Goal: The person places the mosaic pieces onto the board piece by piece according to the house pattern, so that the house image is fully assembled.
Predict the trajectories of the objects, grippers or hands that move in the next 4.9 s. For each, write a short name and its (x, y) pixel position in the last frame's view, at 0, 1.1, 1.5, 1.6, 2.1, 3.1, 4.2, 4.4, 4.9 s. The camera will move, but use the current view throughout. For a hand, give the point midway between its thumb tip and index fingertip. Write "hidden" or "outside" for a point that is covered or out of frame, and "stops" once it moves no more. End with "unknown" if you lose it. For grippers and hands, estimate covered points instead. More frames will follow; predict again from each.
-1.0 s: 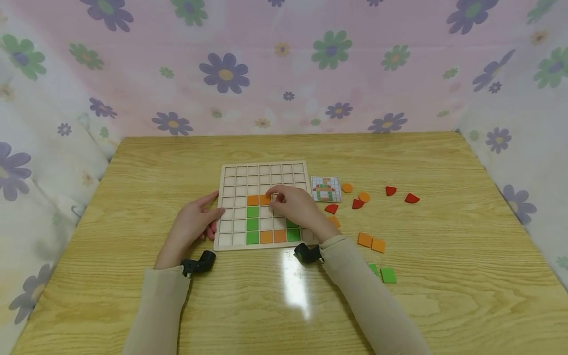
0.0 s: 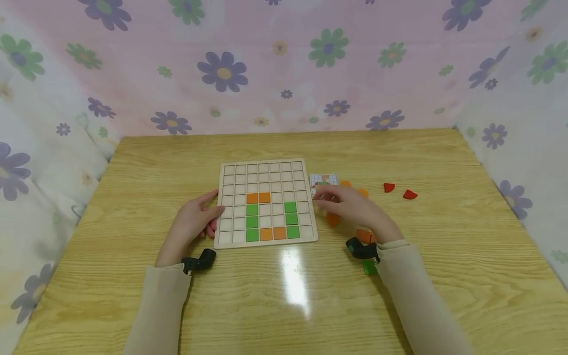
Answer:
orange square tile: (333, 220) (332, 220) (332, 220) (333, 220) (332, 217) (311, 207) (293, 204) (293, 201) (286, 199)
right hand: (321, 202) (337, 221) (337, 220) (337, 220) (334, 219) (314, 208) (300, 203) (299, 201) (292, 199)

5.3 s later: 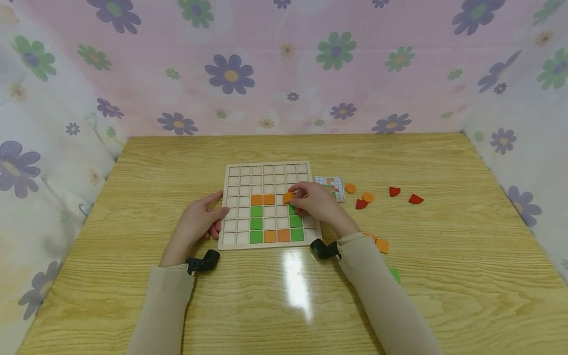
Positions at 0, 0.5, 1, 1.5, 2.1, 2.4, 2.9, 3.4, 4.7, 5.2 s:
right hand: (293, 198) (291, 199) (289, 199) (288, 196) (298, 191) (307, 189) (327, 199) (364, 216) (384, 244) (386, 241)

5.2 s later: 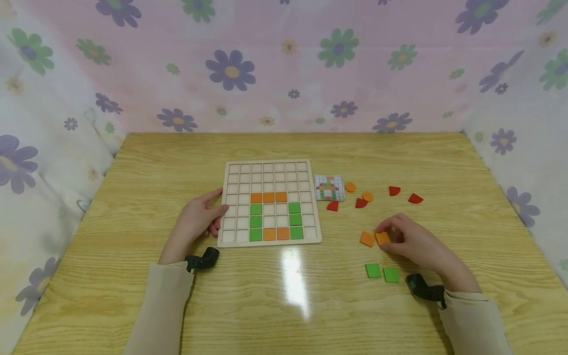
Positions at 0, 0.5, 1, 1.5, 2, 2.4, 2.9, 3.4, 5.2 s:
orange square tile: (382, 238) (385, 234) (373, 221) (348, 215) (319, 208) (305, 198) (297, 192) (293, 194) (293, 196)
green square tile: (374, 270) (374, 270) (374, 270) (354, 262) (339, 248) (336, 241) stops
green square tile: (390, 274) (390, 274) (390, 274) (367, 269) (346, 255) stops
right hand: (385, 241) (382, 237) (377, 223) (350, 217) (322, 206) (310, 196) (301, 193) (298, 194) (322, 183)

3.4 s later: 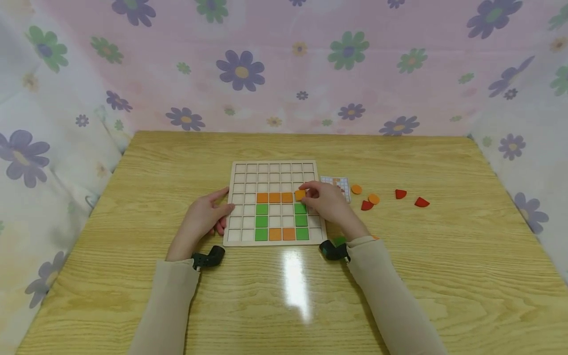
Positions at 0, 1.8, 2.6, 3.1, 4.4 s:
right hand: (305, 195) (329, 185) (402, 176) (438, 189) (414, 200)

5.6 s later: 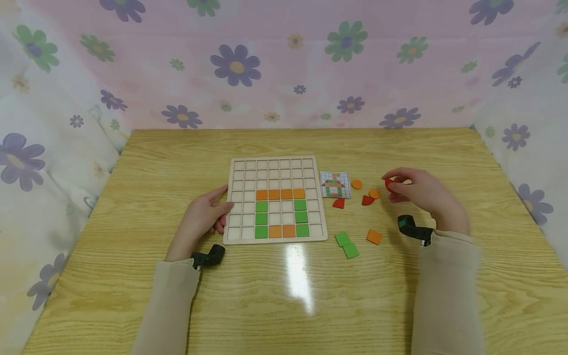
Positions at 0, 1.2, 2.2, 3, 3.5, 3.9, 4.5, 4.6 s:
red quarter-circle tile: (389, 183) (309, 182) (262, 189) (251, 189) (248, 193) stops
right hand: (392, 181) (315, 181) (266, 187) (255, 186) (253, 190) (253, 193) (254, 183) (253, 182)

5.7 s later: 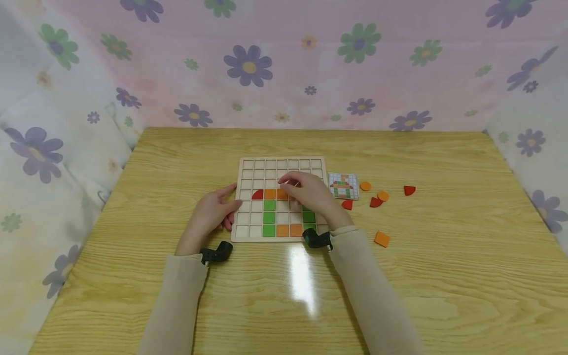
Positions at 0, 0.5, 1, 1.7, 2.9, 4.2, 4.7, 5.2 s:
red quarter-circle tile: (409, 189) (409, 189) (409, 189) hidden (408, 183) (382, 171) (347, 174) (328, 183)
right hand: (284, 185) (297, 188) (336, 177) (405, 175) (411, 183) (383, 171) (349, 175) (329, 185)

